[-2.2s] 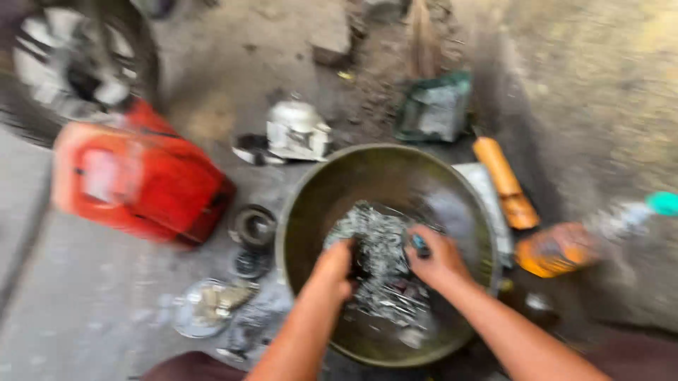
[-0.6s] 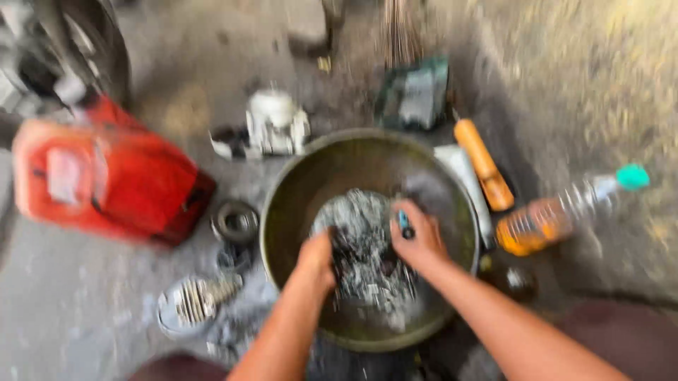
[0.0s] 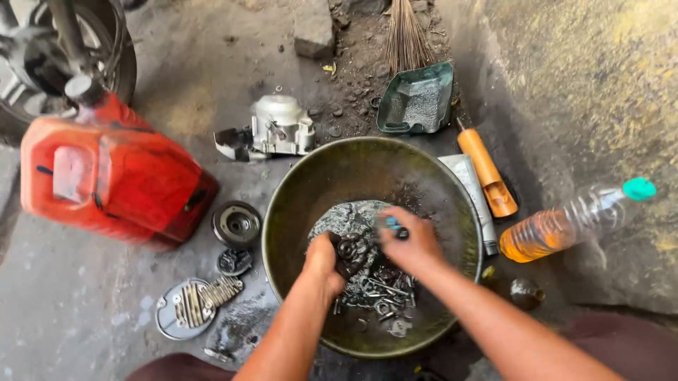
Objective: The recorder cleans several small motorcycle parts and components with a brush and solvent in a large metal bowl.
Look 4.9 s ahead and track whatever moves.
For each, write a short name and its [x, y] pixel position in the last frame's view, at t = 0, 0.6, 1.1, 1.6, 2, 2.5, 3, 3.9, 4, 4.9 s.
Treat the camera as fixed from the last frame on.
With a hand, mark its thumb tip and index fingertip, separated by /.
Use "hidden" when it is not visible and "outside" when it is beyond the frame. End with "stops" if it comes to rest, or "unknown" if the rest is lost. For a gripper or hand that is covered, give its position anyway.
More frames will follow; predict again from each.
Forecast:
brush with blue and black handle: [393, 225] [380, 227] [392, 234] [401, 217] [398, 233] [380, 271] [387, 250] [384, 277] [382, 270] [397, 252]
small round metal gear: [349, 250] [349, 248] [336, 245] [376, 270] stops
small dark metal bushing: hidden hidden hidden hidden [331, 257] [352, 241] [351, 246] [362, 238] [356, 239] [366, 245]
left hand: [332, 232]/[344, 231] [333, 230]/[352, 227] [326, 229]/[339, 227] [344, 236]/[334, 219] [329, 281]/[332, 264] [346, 225]/[363, 226] [342, 227]/[363, 226] [355, 224]/[376, 221] [350, 224]/[372, 224] [362, 225]/[376, 230]
right hand: [387, 231]/[379, 215] [367, 230]/[364, 218] [390, 242]/[378, 232] [393, 223]/[389, 209] [394, 244]/[392, 227] [365, 264]/[363, 242] [358, 259]/[356, 246] [367, 266]/[363, 250] [361, 266]/[359, 249] [375, 255]/[372, 243]

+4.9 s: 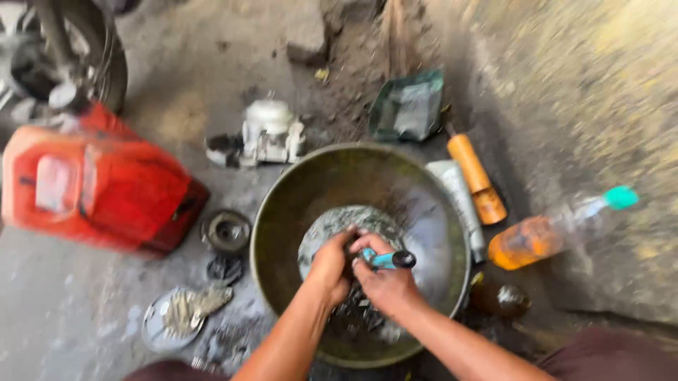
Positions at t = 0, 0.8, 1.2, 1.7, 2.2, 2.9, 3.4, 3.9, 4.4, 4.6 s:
brush with blue and black handle: [379, 259] [379, 254] [361, 273] [398, 243] [374, 260] [360, 278] [395, 242] [388, 238] [354, 272] [370, 248]
small dark metal bushing: [351, 252] [322, 238] [346, 241] [347, 251] [337, 240] [347, 245] [345, 245] [327, 244] [341, 241] [337, 241]
left hand: [346, 232]/[361, 237] [310, 221]/[335, 224] [340, 228]/[350, 235] [346, 233]/[363, 233] [329, 229]/[347, 229] [342, 238]/[364, 240] [342, 224]/[365, 227] [319, 226]/[334, 231] [336, 233]/[348, 237] [332, 230]/[356, 226]
right hand: [358, 263]/[354, 250] [382, 263]/[375, 251] [351, 268]/[344, 251] [356, 257]/[359, 252] [367, 257]/[355, 244] [353, 275]/[342, 261] [353, 255]/[353, 247] [378, 246]/[375, 236] [349, 269]/[338, 254] [349, 254]/[346, 243]

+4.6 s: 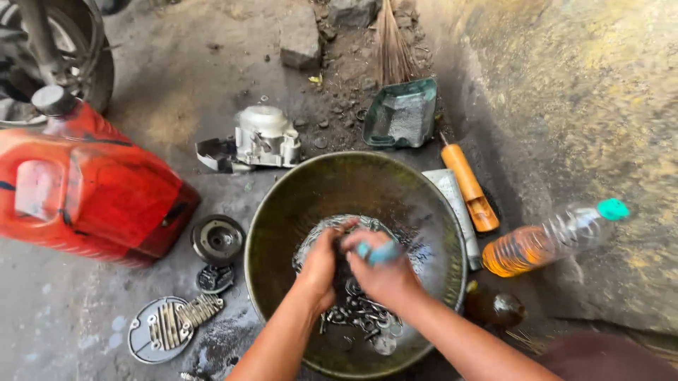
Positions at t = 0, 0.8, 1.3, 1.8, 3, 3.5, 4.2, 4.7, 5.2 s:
brush with blue and black handle: [374, 252] [372, 293] [380, 259] [382, 247] [364, 293] [372, 256] [404, 238] [376, 236] [378, 240]
left hand: [335, 233]/[359, 229] [343, 239]/[366, 237] [323, 231]/[341, 232] [338, 232]/[354, 225] [346, 242]/[363, 242] [324, 238]/[340, 237] [338, 237]/[354, 239] [336, 236]/[349, 239] [341, 241]/[350, 240]
right hand: [352, 257]/[349, 246] [369, 282]/[359, 268] [387, 274]/[373, 252] [346, 260]/[343, 250] [367, 279]/[357, 260] [370, 261]/[360, 247] [360, 256]/[358, 251] [356, 243]/[355, 229] [356, 241]/[356, 231]

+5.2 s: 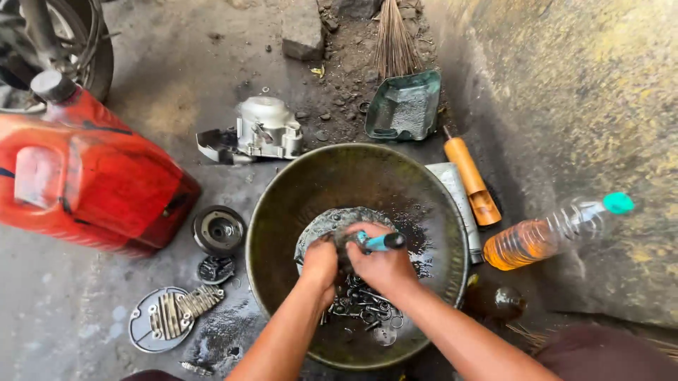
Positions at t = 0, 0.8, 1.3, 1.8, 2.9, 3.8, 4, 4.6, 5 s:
brush with blue and black handle: [373, 242] [377, 239] [381, 234] [387, 238] [390, 233] [371, 235] [370, 241] [371, 234] [384, 233]
small dark metal bushing: [340, 244] [333, 253] [340, 251] [339, 255] [348, 253] [331, 258] [334, 257] stops
left hand: [336, 242]/[345, 242] [336, 251]/[335, 234] [341, 256]/[336, 244] [339, 254]/[333, 240] [350, 254]/[340, 238] [330, 260]/[327, 246] [335, 259]/[334, 243] [323, 251]/[329, 238] [299, 262]/[294, 243]
right hand: [351, 243]/[351, 233] [364, 245]/[362, 234] [364, 243]/[364, 232] [365, 243]/[368, 234] [379, 241]/[375, 232] [360, 243]/[360, 236] [361, 248]/[364, 238] [363, 243]/[364, 236] [380, 245]/[382, 238]

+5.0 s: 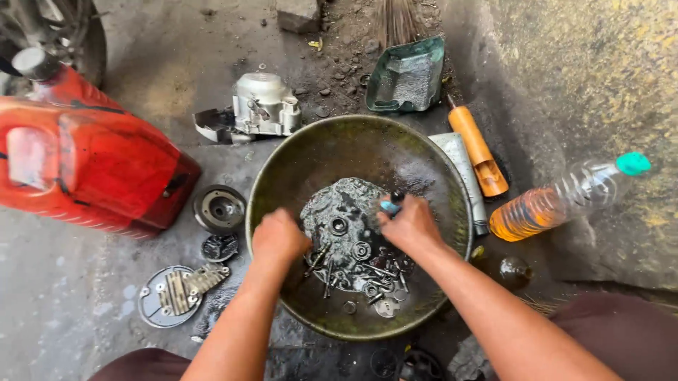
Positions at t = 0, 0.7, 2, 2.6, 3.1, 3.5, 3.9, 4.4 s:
brush with blue and black handle: [390, 205] [372, 215] [365, 264] [364, 243] [364, 263] [365, 251] [364, 262] [381, 223]
small dark metal ring part: hidden [313, 228] [350, 234] [339, 227] [348, 221] [345, 219] [345, 219] [328, 219]
left hand: [304, 235]/[299, 217] [312, 215]/[317, 218] [346, 217]/[357, 225] [336, 206]/[358, 211] [344, 211]/[362, 214] [340, 210]/[357, 215] [339, 211]/[360, 216] [324, 208]/[338, 205]
right hand: [386, 217]/[388, 210] [371, 229]/[363, 218] [350, 244]/[351, 241] [350, 246]/[343, 230] [362, 259]/[349, 236] [352, 246]/[346, 228] [360, 249]/[352, 233] [379, 239]/[369, 222]

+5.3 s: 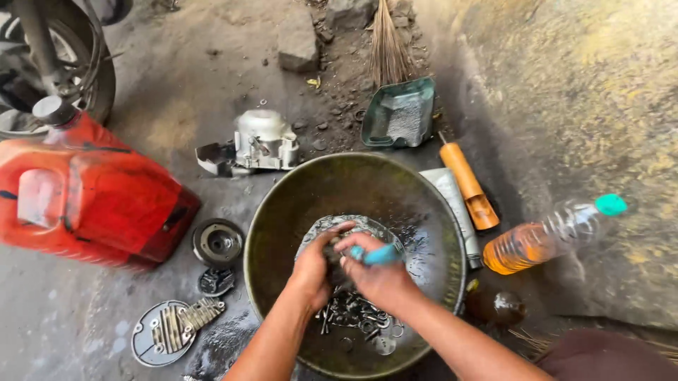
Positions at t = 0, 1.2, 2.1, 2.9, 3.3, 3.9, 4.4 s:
brush with blue and black handle: [370, 255] [373, 258] [360, 284] [346, 291] [365, 277] [363, 284] [390, 243]
small dark metal ring part: [334, 251] [336, 249] [347, 250] [335, 255] [344, 254] [347, 245] [333, 252]
left hand: [335, 230]/[353, 230] [330, 228]/[352, 231] [345, 239]/[361, 239] [330, 242]/[343, 246] [341, 240]/[360, 244] [340, 233]/[359, 235] [330, 239]/[341, 238]
right hand: [349, 270]/[341, 255] [348, 267]/[341, 256] [358, 273]/[350, 261] [337, 281]/[330, 263] [347, 281]/[341, 274] [354, 264]/[349, 258] [382, 255]/[378, 243]

